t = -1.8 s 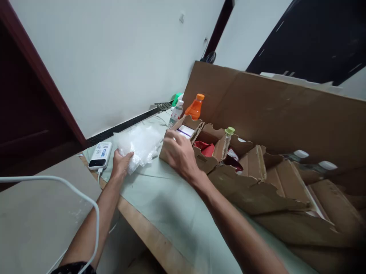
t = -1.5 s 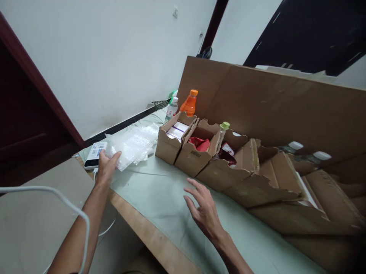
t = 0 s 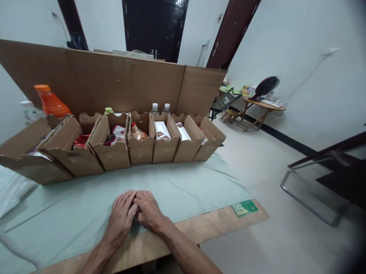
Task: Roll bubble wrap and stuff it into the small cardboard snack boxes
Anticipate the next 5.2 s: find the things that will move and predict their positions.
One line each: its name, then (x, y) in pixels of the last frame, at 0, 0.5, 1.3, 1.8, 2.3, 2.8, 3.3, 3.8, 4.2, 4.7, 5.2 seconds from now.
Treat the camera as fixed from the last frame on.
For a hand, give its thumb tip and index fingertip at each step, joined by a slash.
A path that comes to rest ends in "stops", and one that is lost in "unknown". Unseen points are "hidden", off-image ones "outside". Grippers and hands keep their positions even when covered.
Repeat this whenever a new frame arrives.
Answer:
cardboard box with red snack bags: (208, 140) (211, 139) (196, 170) (186, 169) (178, 174) (176, 162) (173, 161) stops
bubble wrap sheet: hidden hidden hidden hidden hidden hidden outside outside outside (51, 248) (118, 205)
left hand: (134, 206)/(137, 194) (134, 209)/(138, 202) (137, 208)/(139, 201) (158, 203)/(152, 183) (154, 194)/(154, 187) (152, 188)/(147, 173) (106, 221)/(111, 207) (97, 225)/(101, 208) (101, 221)/(101, 206) (44, 223)/(56, 211) (95, 211)/(86, 193)
right hand: (135, 211)/(129, 207) (215, 148)/(212, 139) (178, 155)/(174, 160) (226, 163)/(221, 161) (209, 182)/(199, 181) (194, 183)/(193, 178) (150, 217)/(146, 213) outside outside (89, 250)/(66, 263) (130, 228)/(122, 230)

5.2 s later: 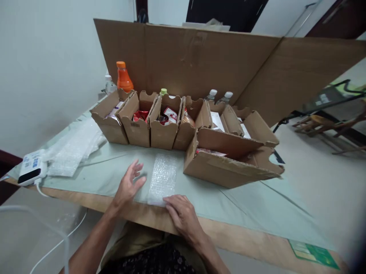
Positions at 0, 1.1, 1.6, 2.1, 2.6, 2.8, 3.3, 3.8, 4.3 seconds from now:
cardboard box with red snack bags: (230, 160) (230, 160) (230, 160) (230, 160) (230, 160) (230, 160) (228, 165) (225, 162) (225, 165)
bubble wrap sheet: (162, 180) (161, 184) (164, 191) (164, 196) (199, 216) (289, 182) (233, 160) (233, 164) (233, 164)
left hand: (145, 176)/(138, 160) (151, 193)/(155, 184) (152, 197)/(157, 187) (159, 199)/(158, 190) (186, 219)/(192, 199) (200, 178)/(204, 154) (200, 171)/(209, 167) (198, 170)/(198, 152) (208, 171)/(199, 157)
right hand: (169, 203)/(162, 201) (174, 196)/(170, 189) (174, 201)/(169, 194) (172, 199)/(168, 195) (207, 217)/(208, 216) (310, 185)/(316, 180) (239, 158)/(239, 161) (262, 160)/(255, 156) (247, 185)/(242, 178)

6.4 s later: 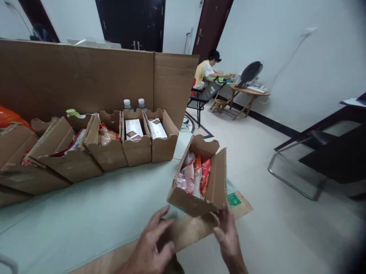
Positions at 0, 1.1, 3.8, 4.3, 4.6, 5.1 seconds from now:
cardboard box with red snack bags: (199, 179) (181, 127) stops
bubble wrap sheet: hidden hidden outside outside outside (53, 264)
left hand: (169, 242)/(176, 218) (122, 221)/(128, 211) (45, 238)/(46, 225) outside/(4, 239) outside (51, 224)/(53, 204)
right hand: (211, 215)/(217, 192) (195, 144)/(195, 138) outside outside outside outside

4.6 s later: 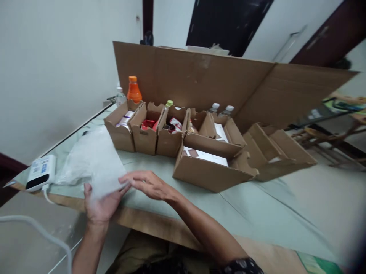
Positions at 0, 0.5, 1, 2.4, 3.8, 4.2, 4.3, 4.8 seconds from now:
bubble wrap sheet: (104, 167) (158, 207) (157, 194) (157, 189) (160, 209) (159, 202) (162, 204) (191, 208)
left hand: (93, 178)/(117, 172) (158, 181)/(153, 167) (147, 211)/(146, 193) (149, 202)/(153, 194) (158, 205)/(160, 197) (156, 200)/(160, 195) (160, 202)/(163, 197) (176, 204)/(176, 198)
right hand: (130, 181)/(119, 183) (184, 254)/(172, 248) (172, 205)/(167, 201) (167, 203)/(163, 195) (194, 241)/(190, 221) (189, 246)/(188, 225) (187, 234)/(191, 208) (219, 217)/(214, 207)

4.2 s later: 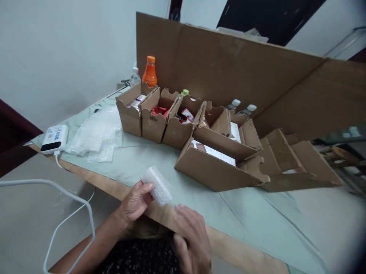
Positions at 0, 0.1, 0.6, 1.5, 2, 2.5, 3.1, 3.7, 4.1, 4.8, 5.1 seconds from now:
cardboard box with white carton: (217, 161) (217, 161) (217, 161) (217, 161) (217, 161) (197, 185) (222, 200) (247, 218) (282, 218) (272, 176) (269, 172)
bubble wrap sheet: (157, 186) (159, 189) (187, 198) (231, 222) (259, 238) (259, 238) (259, 238) (259, 238) (259, 238) hidden hidden
left hand: (155, 183)/(159, 180) (158, 186)/(161, 182) (174, 191)/(174, 186) (174, 197)/(178, 194) (181, 177)/(175, 160) (170, 192)/(163, 172) (187, 195)/(185, 178) (211, 205)/(203, 180) (254, 218)/(240, 188) (246, 204)/(235, 182) (238, 197)/(226, 180)
right hand: (180, 230)/(182, 212) (180, 219)/(188, 197) (216, 210)/(211, 200) (241, 168)/(238, 169) (273, 193)/(271, 184) (219, 214)/(228, 197) (237, 245)/(255, 231) (255, 263)/(295, 250) (269, 244)/(333, 270) (257, 213)/(289, 210) (243, 204)/(252, 190)

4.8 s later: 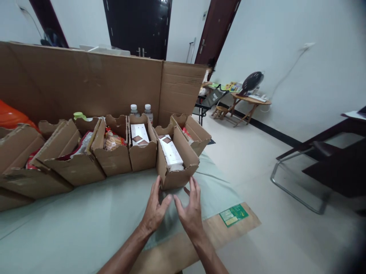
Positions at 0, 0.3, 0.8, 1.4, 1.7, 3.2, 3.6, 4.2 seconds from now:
cardboard box with white carton: (174, 156) (173, 153) (167, 140) stops
cardboard box with white carton: (142, 142) (142, 142) (142, 142) (146, 179) (172, 223) (118, 187) (113, 186) (108, 187)
white carton with brown squares: (140, 135) (140, 135) (140, 135) (140, 135) (140, 135) (120, 183) (108, 186) (95, 181)
left hand: (168, 193)/(159, 176) (163, 191)/(154, 178) (160, 200)/(153, 183) (98, 239)/(103, 223) (120, 246)/(111, 209) (94, 222)/(87, 207) (92, 223)/(85, 207) (91, 220)/(86, 210)
right hand: (177, 194)/(189, 177) (170, 192)/(169, 176) (161, 177)/(158, 164) (159, 209)/(153, 203) outside/(252, 242) (116, 198)/(133, 195) (113, 217)/(127, 195) (145, 206)/(147, 204)

